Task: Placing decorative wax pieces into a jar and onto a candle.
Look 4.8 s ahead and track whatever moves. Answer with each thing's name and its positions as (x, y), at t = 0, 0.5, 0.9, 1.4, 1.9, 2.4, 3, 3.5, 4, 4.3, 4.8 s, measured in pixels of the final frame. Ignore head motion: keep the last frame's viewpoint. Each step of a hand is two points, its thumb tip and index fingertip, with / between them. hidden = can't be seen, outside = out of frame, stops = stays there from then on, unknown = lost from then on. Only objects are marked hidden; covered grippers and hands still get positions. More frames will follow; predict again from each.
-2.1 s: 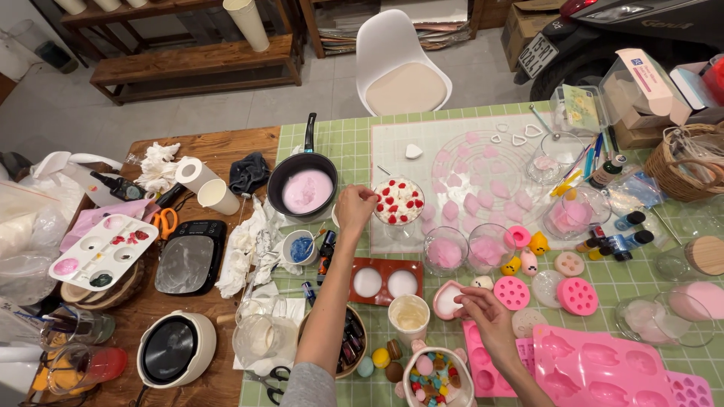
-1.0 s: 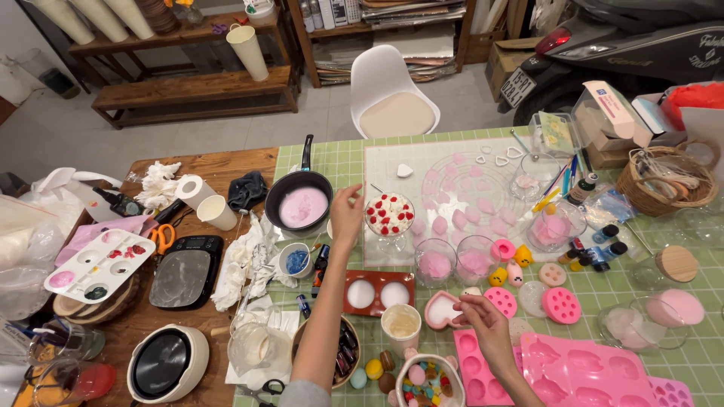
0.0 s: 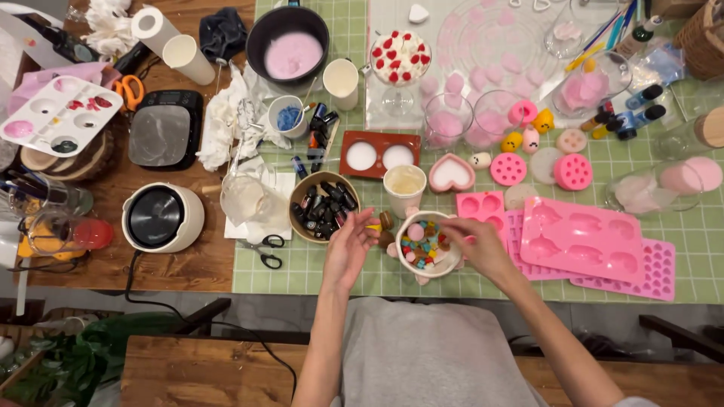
left hand: (351, 217)/(372, 213) (328, 225)/(345, 219) (295, 230)/(309, 221) (296, 226)/(309, 220) (294, 225)/(306, 218) (289, 223)/(300, 215) (240, 239)/(251, 230) (266, 226)/(277, 218) (309, 213)/(320, 206) (299, 218)/(312, 211) (297, 223)/(308, 215)
right hand: (451, 226)/(448, 218) (426, 243)/(416, 233) (434, 253)/(424, 240) (429, 254)/(419, 254) (432, 244)/(420, 238) (426, 243)/(419, 235) (441, 258)/(443, 256) (440, 259)/(431, 245) (438, 227)/(435, 223) (436, 250)/(435, 243) (430, 241)/(431, 236)

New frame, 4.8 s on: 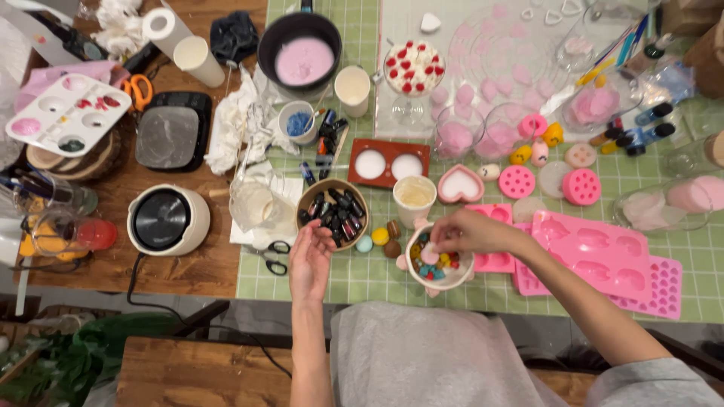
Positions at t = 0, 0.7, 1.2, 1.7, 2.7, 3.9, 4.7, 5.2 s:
small red wax heart: (431, 241) (428, 85) (435, 76) stops
left hand: (306, 232)/(316, 224) (310, 216)/(321, 207) (315, 207)/(326, 199) (312, 210)/(322, 203) (307, 213)/(318, 206) (303, 213)/(313, 207) (294, 214)/(310, 208) (296, 214)/(309, 209)
right hand: (440, 254)/(440, 249) (430, 85)/(428, 88) (440, 72)/(438, 74) (440, 65)/(439, 64) (442, 257)/(442, 257) (433, 274)/(421, 251) (435, 263)/(428, 242) (454, 237)/(443, 232)

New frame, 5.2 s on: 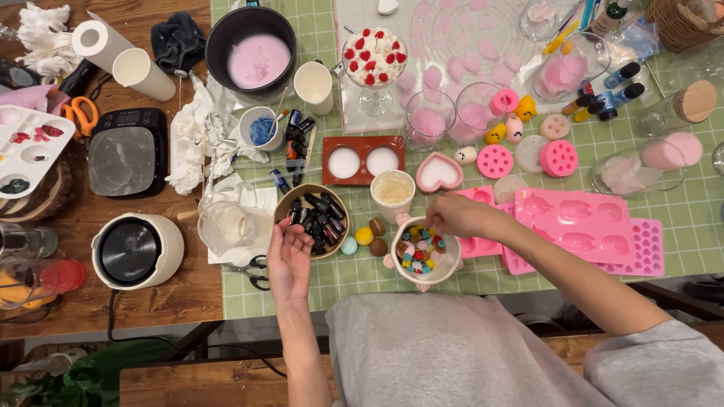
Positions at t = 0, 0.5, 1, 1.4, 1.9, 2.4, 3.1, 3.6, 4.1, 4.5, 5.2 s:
small red wax heart: hidden hidden hidden (424, 219) (403, 204) (396, 201) (410, 199) (375, 210) (356, 216) (351, 221) (342, 225)
left hand: (275, 229)/(288, 222) (274, 229)/(288, 221) (275, 229)/(288, 221) (282, 224)/(292, 215) (401, 212)/(388, 184) (392, 207)/(380, 183) (411, 206)/(389, 174) (374, 214)/(353, 189) (353, 221)/(335, 199) (347, 226)/(328, 204) (338, 229)/(320, 209)
right hand: (443, 230)/(431, 225) (441, 247)/(428, 235) (435, 250)/(422, 244) (429, 220)/(424, 216) (410, 201)/(408, 193) (411, 210)/(401, 192) (419, 211)/(411, 194) (433, 255)/(432, 252) (421, 252)/(422, 242) (420, 264)/(413, 255) (415, 245)/(417, 238)

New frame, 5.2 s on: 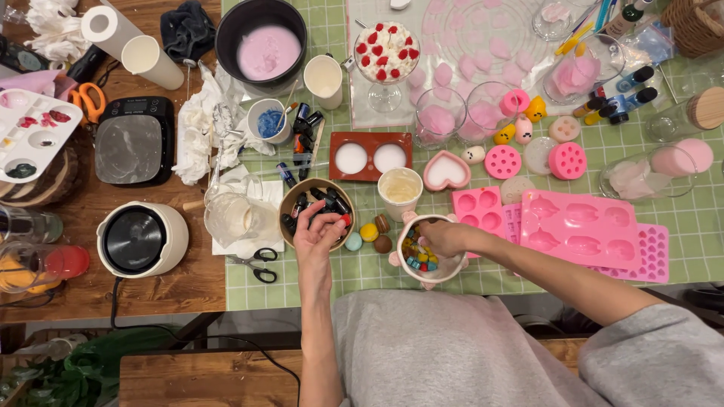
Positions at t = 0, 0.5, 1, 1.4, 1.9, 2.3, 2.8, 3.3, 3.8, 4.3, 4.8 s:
small red wax heart: (346, 219) (345, 220) (338, 221) (339, 220) (337, 220) (336, 222) (369, 171) (423, 107) (420, 94) (419, 103) (381, 27)
left hand: (341, 223)/(325, 202) (341, 224)/(324, 203) (334, 225)/(318, 205) (335, 224)/(320, 204) (331, 224)/(316, 205) (331, 225)/(316, 206) (373, 181)/(359, 155) (401, 108)/(390, 85) (414, 96)/(400, 70) (415, 107)/(403, 78) (378, 26)/(367, 1)
right hand: (419, 242)/(420, 234) (409, 237)/(407, 246) (423, 239)/(429, 239) (418, 238)/(422, 238) (409, 239)/(410, 249) (433, 199)/(433, 203) (428, 226)/(430, 224) (432, 118)/(421, 102) (424, 108)/(422, 86) (429, 114)/(423, 99) (433, 117)/(426, 105)

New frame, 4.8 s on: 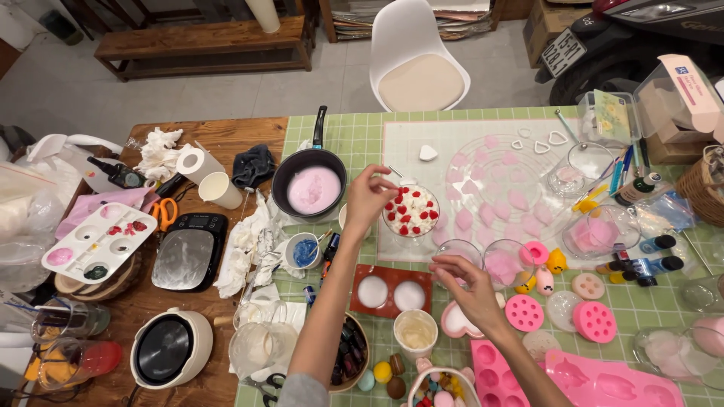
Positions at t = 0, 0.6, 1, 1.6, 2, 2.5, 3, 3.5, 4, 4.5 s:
small red wax heart: (399, 191) (395, 187) (398, 186) (410, 189) (413, 194) (413, 194) (414, 195) (413, 194) (407, 203) (407, 203)
left hand: (397, 191)/(389, 172) (388, 186)/(387, 169) (393, 188)/(391, 168) (402, 188)/(405, 169) (405, 195)/(411, 176) (406, 195)/(414, 177) (408, 196)/(415, 177) (408, 194)/(414, 174) (370, 232)/(352, 210) (393, 225)/(375, 214)
right hand: (441, 273)/(434, 260) (470, 280)/(464, 270) (470, 281)/(464, 270) (468, 282)/(463, 271) (470, 282)/(464, 272) (470, 282)/(464, 272) (470, 283)/(464, 273) (473, 283)/(467, 273) (486, 315)/(479, 305) (507, 323)/(499, 311)

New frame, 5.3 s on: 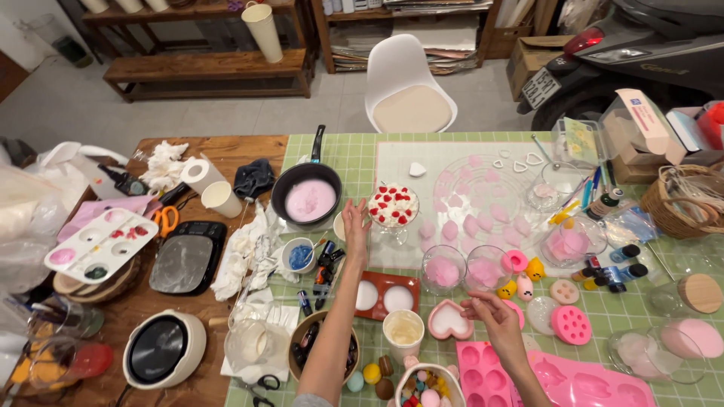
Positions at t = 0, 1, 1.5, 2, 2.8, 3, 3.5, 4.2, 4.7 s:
white handheld milk frother: hidden hidden (220, 246) (209, 240) (208, 254) (220, 247) (278, 259) (248, 286) (246, 291)
crumpled white tissue: (235, 261) (235, 261) (235, 261) (235, 261) (235, 261) (235, 261) (235, 261) (206, 229) (194, 219)
left hand: (350, 206)/(351, 198) (234, 298)/(246, 266) (227, 262)/(229, 259) (227, 242)/(230, 228) (211, 268)/(196, 251) (214, 275)/(201, 244) (203, 249)/(203, 238) (224, 235)/(225, 231) (196, 223)/(192, 220)
right hand: (478, 301)/(469, 293) (404, 292)/(398, 284) (332, 279)/(331, 273) (292, 286)/(291, 282) (274, 281)/(274, 275) (227, 263)/(231, 253) (265, 268)/(269, 265) (234, 294)/(243, 297) (232, 311)/(246, 306)

